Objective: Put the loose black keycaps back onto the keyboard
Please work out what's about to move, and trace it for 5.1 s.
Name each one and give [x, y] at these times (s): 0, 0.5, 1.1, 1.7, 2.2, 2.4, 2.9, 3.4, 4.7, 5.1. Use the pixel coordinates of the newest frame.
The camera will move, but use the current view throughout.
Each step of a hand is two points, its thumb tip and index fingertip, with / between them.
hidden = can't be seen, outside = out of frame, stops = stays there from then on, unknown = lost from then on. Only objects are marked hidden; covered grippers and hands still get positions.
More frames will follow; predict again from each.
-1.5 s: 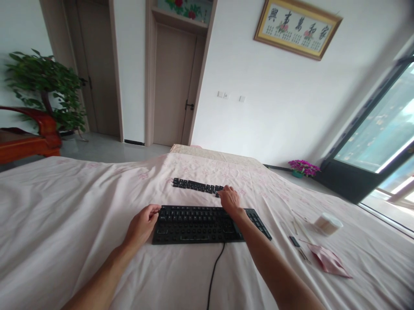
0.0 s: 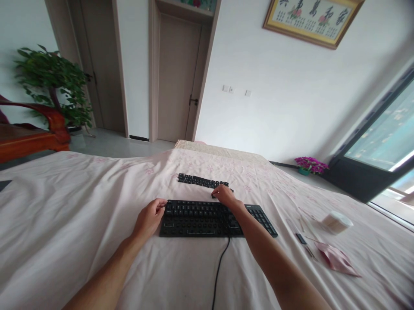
black keycap: [213, 195] [213, 195] [212, 193] [213, 193] [212, 193] [215, 194] [226, 212] [225, 214] hidden hidden
right hand: [216, 194]/[212, 194] [215, 196]/[212, 194] [214, 196]/[211, 191] [215, 195]/[212, 193] [214, 195]/[211, 193] [216, 194]/[214, 192] [228, 214]/[225, 210] [227, 214]/[222, 212] [234, 211]/[227, 206] [235, 192]/[230, 191]

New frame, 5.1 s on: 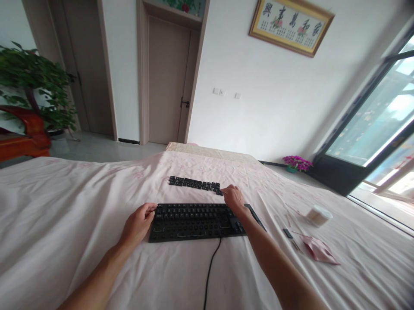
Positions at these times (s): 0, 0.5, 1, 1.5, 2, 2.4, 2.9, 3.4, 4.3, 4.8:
black keycap: [219, 193] [217, 192] [211, 197] [212, 197] [222, 211] [219, 213] [219, 214] hidden hidden hidden
right hand: [225, 192]/[221, 191] [219, 192]/[217, 193] [214, 196]/[211, 196] [213, 198]/[211, 196] [223, 211]/[219, 208] [220, 214]/[217, 212] [220, 214]/[219, 217] [226, 223]/[216, 213] [221, 195]/[221, 191] [225, 193]/[224, 189]

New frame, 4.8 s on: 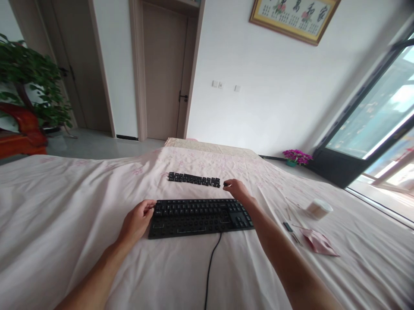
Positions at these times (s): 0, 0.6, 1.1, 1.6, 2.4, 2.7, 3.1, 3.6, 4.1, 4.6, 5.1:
black keycap: [226, 184] [227, 210] [227, 210] [226, 212] hidden hidden hidden hidden hidden hidden hidden
left hand: [152, 208]/[156, 203] [153, 209]/[156, 204] [152, 210]/[156, 204] [152, 209]/[155, 204] [153, 209]/[156, 204] [152, 209]/[156, 204] [152, 209]/[156, 204] [152, 209]/[156, 204] [160, 210]/[162, 201] [159, 209]/[164, 201] [152, 219]/[164, 203]
right hand: [225, 188]/[225, 184] [230, 215]/[224, 207] [228, 216]/[222, 207] [227, 216]/[222, 213] [234, 223]/[222, 212] [237, 218]/[223, 208] [237, 225]/[223, 214] [252, 211]/[250, 200] [258, 208]/[259, 203] [259, 209]/[259, 203] [213, 198]/[208, 193]

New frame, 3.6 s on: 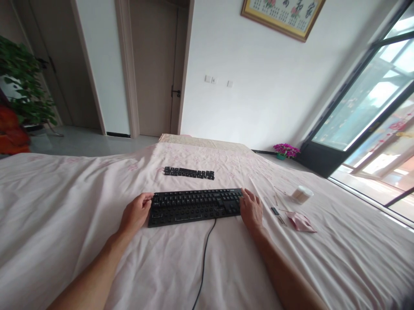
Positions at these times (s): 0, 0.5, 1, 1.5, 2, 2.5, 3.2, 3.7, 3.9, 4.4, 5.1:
wide black keycap: [166, 173] [166, 173] [166, 173] [166, 173] [166, 173] [166, 172] [165, 208] [160, 234] [160, 233] [169, 204] [165, 203]
left hand: [150, 201]/[154, 196] [158, 201]/[160, 193] [157, 200]/[162, 193] [151, 210]/[161, 195] stops
right hand: [243, 198]/[241, 189] [249, 196]/[250, 191] [249, 196]/[250, 191] [208, 188]/[203, 183] [171, 170]/[168, 170] [166, 170]/[166, 171] [165, 209]/[161, 207] [161, 230]/[154, 236] [160, 235]/[154, 237] [166, 205]/[167, 202] [166, 203]/[162, 203]

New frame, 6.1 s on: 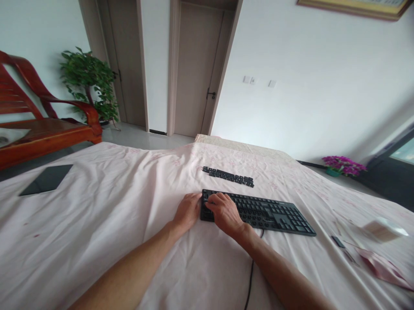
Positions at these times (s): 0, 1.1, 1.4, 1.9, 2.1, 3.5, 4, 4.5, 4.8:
black keycap: [211, 174] [211, 174] [210, 173] [209, 176] [209, 185] [213, 202] [213, 203] [213, 203] hidden
right hand: [210, 207]/[206, 209] [217, 176]/[212, 173] [213, 173]/[212, 175] [211, 176]/[210, 177] [211, 183]/[210, 183] [216, 205]/[214, 205] [214, 206]/[213, 206] [215, 205]/[214, 207] [219, 210]/[212, 204]

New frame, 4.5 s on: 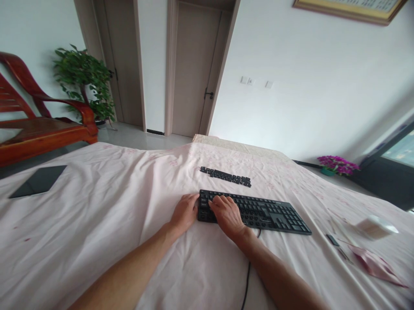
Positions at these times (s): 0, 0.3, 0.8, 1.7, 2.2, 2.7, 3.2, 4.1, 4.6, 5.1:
black keycap: [212, 175] [212, 175] [212, 175] [211, 176] [212, 182] [214, 185] [215, 205] [216, 206] [216, 206] hidden
right hand: [212, 206]/[211, 208] [216, 210]/[209, 205] [220, 201]/[210, 197] [213, 175]/[211, 176] [213, 183]/[212, 182] [213, 185]/[211, 183] [217, 206]/[213, 203] [217, 207]/[214, 206] [216, 208]/[214, 208] [220, 212]/[213, 208]

